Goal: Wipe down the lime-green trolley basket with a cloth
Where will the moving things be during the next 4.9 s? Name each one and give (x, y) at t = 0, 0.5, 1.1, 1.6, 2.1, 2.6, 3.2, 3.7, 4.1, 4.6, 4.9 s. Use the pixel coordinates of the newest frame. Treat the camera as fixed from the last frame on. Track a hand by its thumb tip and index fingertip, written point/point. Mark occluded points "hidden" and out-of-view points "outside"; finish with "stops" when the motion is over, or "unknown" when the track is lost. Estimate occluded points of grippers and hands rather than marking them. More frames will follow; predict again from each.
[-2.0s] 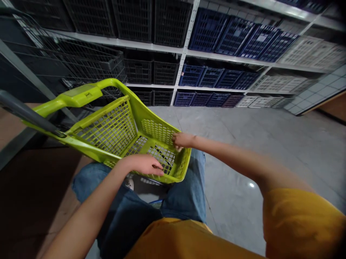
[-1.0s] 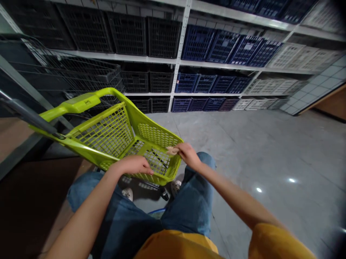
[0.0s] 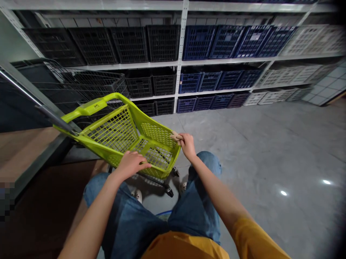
lime-green shopping trolley: (132, 139) (132, 141) (131, 140) (131, 142) (128, 137) (122, 139) stops
small beige cloth: (176, 137) (172, 154) (169, 160) (176, 136) (175, 149) (168, 166) (166, 163) (168, 157) (166, 165) (168, 160) (171, 147)
left hand: (151, 163)/(144, 166) (150, 164)/(147, 164) (149, 164)/(146, 165) (158, 164)/(153, 166) (154, 158)/(149, 160) (156, 160)/(157, 159) (155, 158)/(156, 158) (151, 161)/(153, 162) (150, 162)/(150, 163) (152, 164)/(150, 165) (154, 164)/(152, 165)
right hand: (182, 140)/(178, 137) (176, 164)/(171, 159) (175, 166)/(170, 160) (181, 137)/(178, 134) (178, 152)/(176, 147) (167, 166)/(169, 164) (164, 167)/(165, 163) (166, 162)/(167, 157) (164, 163)/(166, 160) (166, 160)/(167, 158) unknown

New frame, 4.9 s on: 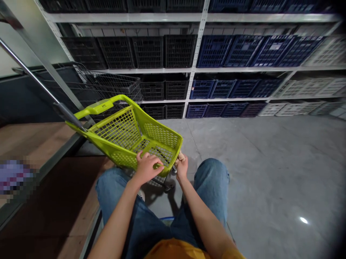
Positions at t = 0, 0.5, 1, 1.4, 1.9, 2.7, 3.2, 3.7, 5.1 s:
lime-green shopping trolley: (136, 138) (136, 139) (136, 139) (135, 139) (137, 141) (138, 143) (140, 142) (141, 142) (144, 144)
small beige cloth: (180, 151) (186, 131) (184, 141) (184, 140) (177, 132) (184, 142) (187, 146) (196, 160) hidden
left hand: (163, 166)/(161, 167) (164, 167)/(162, 167) (160, 165)/(159, 163) (151, 160)/(144, 162) (160, 163)/(155, 166) (160, 162)/(154, 164) (160, 162)/(153, 165) (161, 164)/(153, 167) (139, 144)/(138, 141)

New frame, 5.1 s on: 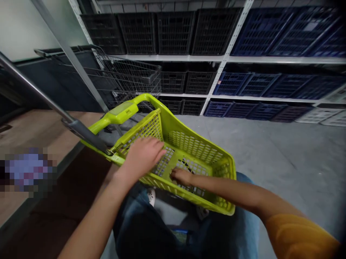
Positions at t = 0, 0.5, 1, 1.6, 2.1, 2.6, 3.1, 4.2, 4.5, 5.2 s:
small beige cloth: hidden (163, 178) (162, 171) (161, 163) (162, 158) (165, 155) (158, 162) (167, 154) (157, 167) (157, 178)
left hand: (164, 153)/(162, 148) (145, 148)/(146, 135) (144, 147)/(146, 131) (145, 147)/(146, 131) (146, 148)/(146, 132) (146, 148)/(147, 133) (146, 148)/(146, 133) (147, 147)/(147, 134) stops

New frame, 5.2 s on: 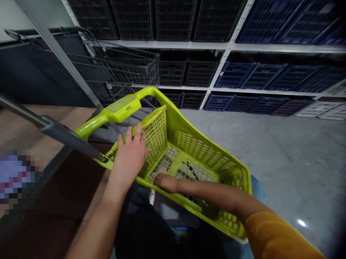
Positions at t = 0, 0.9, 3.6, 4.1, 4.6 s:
small beige cloth: (157, 176) (179, 166) (192, 191) (172, 150) hidden
right hand: (159, 185)/(154, 185) (183, 171)/(180, 169) (196, 195)/(195, 195) (169, 157)/(166, 155) unknown

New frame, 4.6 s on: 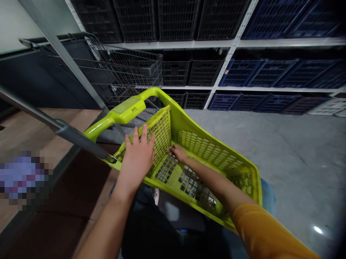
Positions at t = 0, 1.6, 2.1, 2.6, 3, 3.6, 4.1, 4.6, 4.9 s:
lime-green shopping trolley: (173, 155) (174, 155) (178, 169) (176, 166) (174, 167) (175, 166) (180, 166) (178, 151) (179, 144)
small beige cloth: hidden hidden (168, 134) (126, 133) (164, 105) (143, 139) (242, 188) (220, 196) (232, 181)
left hand: (154, 150)/(155, 135) (153, 146)/(154, 133) (150, 145)/(148, 141) (166, 175)/(159, 178) (167, 177)/(160, 180) (171, 196)/(157, 182) (171, 183)/(158, 174) (168, 165)/(158, 158) (180, 157)/(167, 154)

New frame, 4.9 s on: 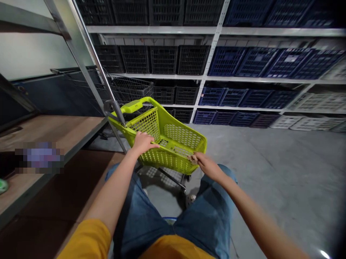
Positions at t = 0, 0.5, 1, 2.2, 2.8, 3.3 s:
lime-green shopping trolley: (159, 137) (159, 132) (161, 131) (171, 131) stops
small beige cloth: (194, 159) (177, 143) (202, 147) (180, 137) (173, 137) (184, 135)
left hand: (160, 144)/(152, 145) (169, 140)/(160, 142) (157, 138)/(155, 139) (176, 142)/(177, 141) (144, 131)/(143, 130) (166, 138)/(160, 137)
right hand: (199, 162)/(194, 161) (180, 144)/(179, 140) (203, 147)/(201, 143) (182, 141)/(179, 136) (177, 139)/(172, 135) (185, 141)/(181, 132)

